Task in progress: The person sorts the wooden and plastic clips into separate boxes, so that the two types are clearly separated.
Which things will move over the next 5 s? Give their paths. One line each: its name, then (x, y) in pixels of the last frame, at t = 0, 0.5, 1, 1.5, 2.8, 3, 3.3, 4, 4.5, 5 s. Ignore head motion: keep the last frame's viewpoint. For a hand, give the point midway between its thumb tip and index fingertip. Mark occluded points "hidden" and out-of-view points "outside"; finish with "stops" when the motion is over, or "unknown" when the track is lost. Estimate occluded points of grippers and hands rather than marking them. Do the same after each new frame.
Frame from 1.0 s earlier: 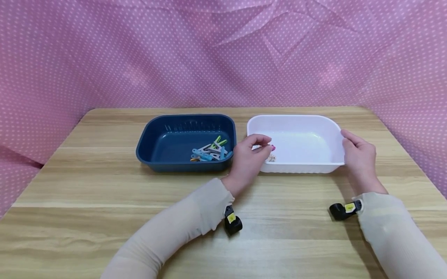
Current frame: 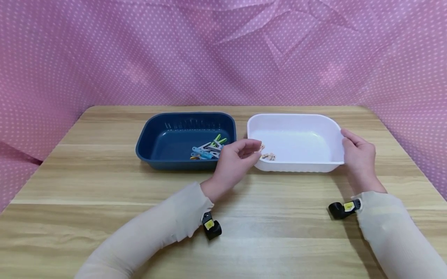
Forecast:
small wooden clip: hidden (233, 187) (233, 187) hidden (235, 189) (237, 186) (241, 181) (262, 153) (272, 137) (274, 128)
left hand: (258, 149) (248, 159) (239, 168) (236, 175) (232, 186) (233, 184) (236, 179) (254, 153) (266, 138) (268, 127)

